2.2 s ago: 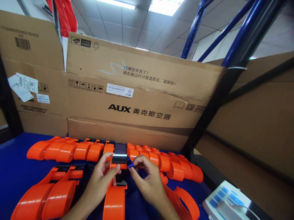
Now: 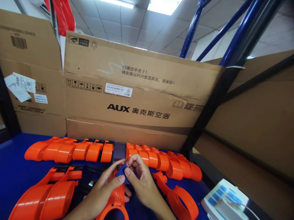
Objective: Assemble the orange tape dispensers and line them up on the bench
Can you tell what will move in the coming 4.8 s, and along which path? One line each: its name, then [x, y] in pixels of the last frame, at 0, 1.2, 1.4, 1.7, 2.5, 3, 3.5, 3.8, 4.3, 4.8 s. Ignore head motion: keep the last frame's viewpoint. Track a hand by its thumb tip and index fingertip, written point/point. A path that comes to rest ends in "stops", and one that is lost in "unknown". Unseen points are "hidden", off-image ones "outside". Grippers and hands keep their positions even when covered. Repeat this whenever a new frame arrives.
orange tape dispenser: [116, 200] [129, 202] [128, 198] [125, 194] [129, 184] [121, 168] [125, 161] stops
small blue plastic side cap: [122, 173] [125, 179] [120, 173] [116, 168] [115, 166] hidden hidden hidden hidden hidden
blue plastic guard plate: hidden hidden [138, 178] [131, 170] [129, 165] [130, 171] [127, 174] stops
left hand: [125, 172]/[126, 160] [125, 180]/[129, 166] [120, 173]/[124, 160] [117, 169]/[120, 155] [118, 165]/[115, 150] [116, 167]/[115, 150] [118, 168]/[111, 156] stops
right hand: [127, 168]/[130, 166] [137, 163]/[137, 163] [139, 159]/[135, 162] [133, 164]/[134, 169] [130, 170]/[132, 162] [126, 181]/[130, 157] [126, 182]/[128, 160] stops

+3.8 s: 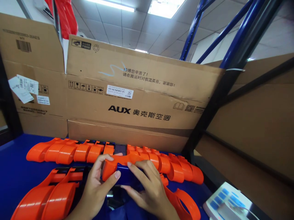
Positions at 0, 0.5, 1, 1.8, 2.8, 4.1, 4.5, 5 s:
orange tape dispenser: [125, 162] [125, 162] [125, 162] [131, 171] hidden [10, 194] stops
orange tape dispenser: [131, 149] [131, 149] [131, 149] [131, 149] [131, 149] [130, 154] [120, 164] [112, 172]
blue plastic guard plate: [127, 175] [127, 175] [127, 175] [142, 155] hidden hidden hidden hidden
left hand: [118, 169]/[111, 158] [117, 170]/[111, 159] [117, 169]/[111, 158] [129, 199]/[127, 162] unknown

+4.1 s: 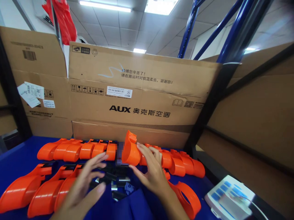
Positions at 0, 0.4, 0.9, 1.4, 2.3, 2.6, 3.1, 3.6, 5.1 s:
orange tape dispenser: [131, 150] [122, 160] [115, 167] [116, 168] [121, 180] [121, 179] [128, 184] [109, 167] [124, 188]
serrated metal blade: hidden hidden hidden hidden [140, 150] [139, 149] [132, 151] [114, 138] [130, 153]
right hand: [134, 163]/[138, 144] [134, 170]/[133, 152] [132, 176]/[131, 179] [133, 176]/[132, 176] [145, 150]/[144, 150] [144, 150]/[143, 150] [139, 157]/[135, 149] [132, 169]/[127, 167] [135, 158]/[134, 154]

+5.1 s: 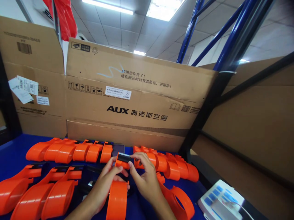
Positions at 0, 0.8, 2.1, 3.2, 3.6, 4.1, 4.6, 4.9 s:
orange tape dispenser: [118, 192] [115, 190] [116, 191] [117, 200] [118, 199] [115, 195] [118, 192] [119, 187]
serrated metal blade: [125, 155] [119, 152] [119, 154] hidden hidden hidden hidden hidden
small black plastic piece: [125, 159] [119, 157] [119, 158] [125, 165] hidden hidden hidden hidden
small blue plastic side cap: hidden hidden [128, 164] [132, 171] [127, 169] [117, 161] [120, 160] [117, 156]
blue plastic guard plate: hidden hidden hidden hidden hidden hidden [135, 177] [131, 172]
left hand: [123, 165]/[121, 161] [121, 162]/[118, 159] [122, 161]/[121, 160] [128, 173]/[129, 162] [128, 165]/[131, 163] [117, 155]/[125, 154] [120, 157]/[127, 155] [114, 154]/[119, 154]
right hand: [131, 161]/[130, 157] [133, 170]/[131, 171] [129, 165]/[130, 171] [134, 161]/[129, 155] [131, 161]/[132, 159] [141, 190]/[137, 189] [134, 157]/[133, 161] [131, 160]/[131, 162]

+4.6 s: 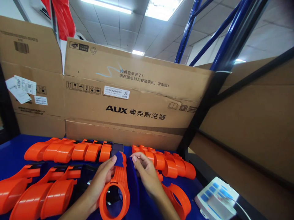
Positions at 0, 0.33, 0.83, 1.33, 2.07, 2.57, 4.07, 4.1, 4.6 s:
orange tape dispenser: [116, 191] [117, 186] [125, 180] [122, 173] [116, 160] [131, 175] [129, 155] stops
orange tape dispenser: [138, 151] [138, 151] [138, 151] [138, 151] [138, 151] [138, 151] hidden hidden [138, 158]
small blue plastic side cap: [119, 159] [115, 156] [116, 156] [112, 163] hidden hidden hidden hidden hidden
blue plastic guard plate: [134, 176] [130, 171] [128, 161] [129, 165] [124, 171] [131, 159] hidden hidden hidden
left hand: [118, 156]/[126, 154] [113, 153]/[118, 153] [116, 157]/[116, 152] [115, 161]/[114, 149] [118, 162]/[112, 151] [121, 168]/[122, 151] [111, 154]/[113, 152] stops
right hand: [133, 156]/[132, 160] [130, 159]/[129, 161] [129, 162]/[128, 155] [125, 170]/[127, 153] [120, 180]/[124, 156] [141, 157]/[130, 159] [132, 164]/[129, 148] [132, 164]/[129, 148] [143, 166]/[137, 146]

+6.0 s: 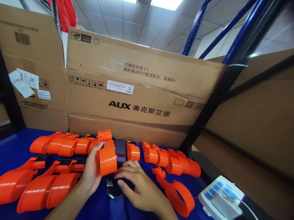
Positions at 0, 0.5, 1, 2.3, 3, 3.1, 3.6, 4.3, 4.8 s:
orange tape dispenser: [107, 156] [108, 158] [110, 159] [112, 168] [113, 181] [113, 180] [113, 179] [124, 187] [118, 181]
serrated metal blade: hidden hidden hidden hidden [137, 148] [139, 147] [137, 148] [129, 151] [123, 146]
left hand: [103, 142]/[108, 141] [105, 143]/[110, 145] [106, 144]/[113, 145] [114, 147]/[118, 154] [120, 154]/[123, 157] [120, 153]/[123, 156] [119, 152]/[124, 155] [125, 161]/[125, 151] unknown
right hand: [121, 181]/[114, 178] [121, 187]/[120, 191] [116, 178]/[112, 176] [124, 175]/[123, 177] [141, 150]/[140, 149] [141, 149]/[141, 149] [140, 151]/[138, 150] [137, 159]/[130, 155] [129, 177]/[127, 176]

